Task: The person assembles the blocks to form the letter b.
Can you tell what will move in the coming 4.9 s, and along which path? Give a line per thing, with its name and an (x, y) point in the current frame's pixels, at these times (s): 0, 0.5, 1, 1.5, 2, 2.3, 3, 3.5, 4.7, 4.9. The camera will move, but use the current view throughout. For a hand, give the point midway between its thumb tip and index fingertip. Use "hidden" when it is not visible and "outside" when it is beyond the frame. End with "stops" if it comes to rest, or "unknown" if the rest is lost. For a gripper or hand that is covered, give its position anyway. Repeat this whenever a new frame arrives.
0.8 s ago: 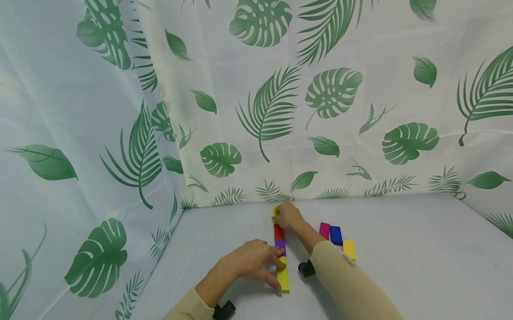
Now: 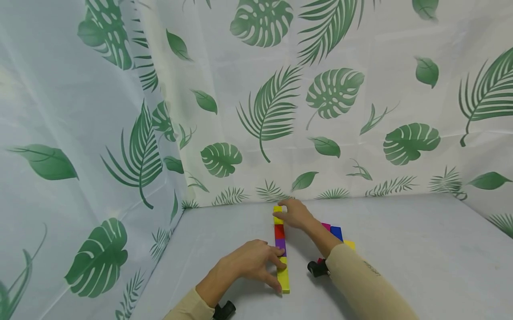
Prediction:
red rectangular block: hidden (328, 268) (328, 268) (328, 268) (328, 268) (328, 268) (328, 268) (330, 269) (321, 262) (320, 260)
right hand: (284, 209) (285, 207) (294, 214) (296, 225) (307, 239) (310, 242) (322, 258) (327, 262) (321, 259) (319, 257)

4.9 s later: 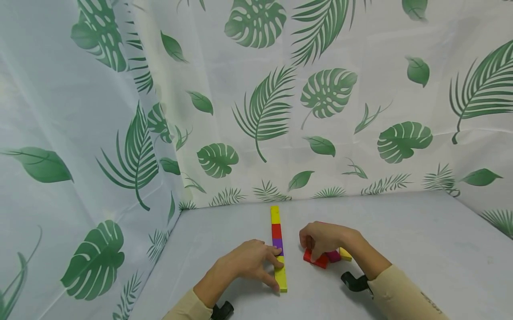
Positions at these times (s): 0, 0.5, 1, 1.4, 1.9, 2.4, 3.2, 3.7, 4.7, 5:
red rectangular block: (316, 259) (313, 257) (308, 250) (305, 247) (301, 243) (298, 241) (294, 240) stops
right hand: (315, 255) (315, 253) (310, 249) (307, 246) (306, 242) (305, 240) (303, 239) stops

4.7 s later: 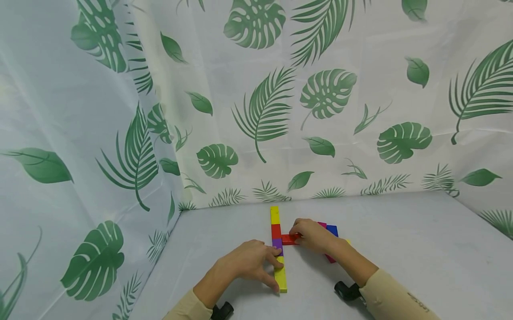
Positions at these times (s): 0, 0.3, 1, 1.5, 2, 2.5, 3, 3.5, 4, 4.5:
right hand: (301, 238) (300, 238) (299, 237) (304, 227) (309, 224) (312, 223) (318, 224) (324, 231) stops

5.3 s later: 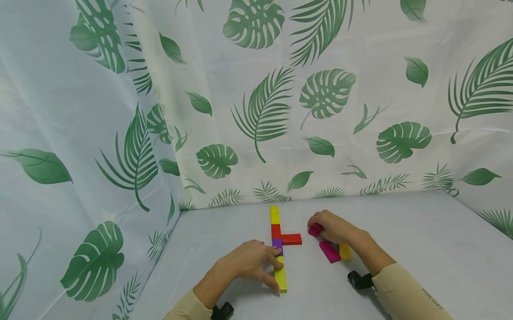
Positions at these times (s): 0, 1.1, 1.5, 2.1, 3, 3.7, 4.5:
magenta rectangular block: (316, 230) (311, 225) (309, 225) (308, 232) (310, 238) stops
right hand: (321, 231) (316, 227) (311, 226) (310, 232) (312, 238) stops

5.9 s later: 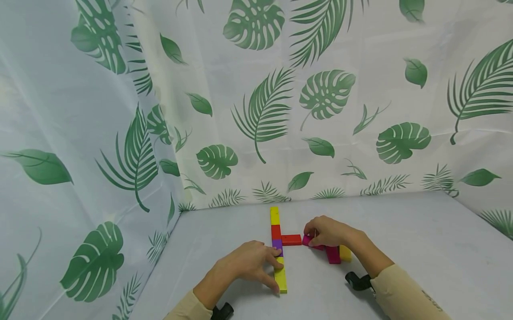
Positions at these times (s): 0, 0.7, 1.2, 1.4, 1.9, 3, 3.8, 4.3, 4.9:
right hand: (314, 241) (314, 242) (314, 242) (314, 242) (313, 237) (328, 233) (334, 247) (336, 250) (338, 252)

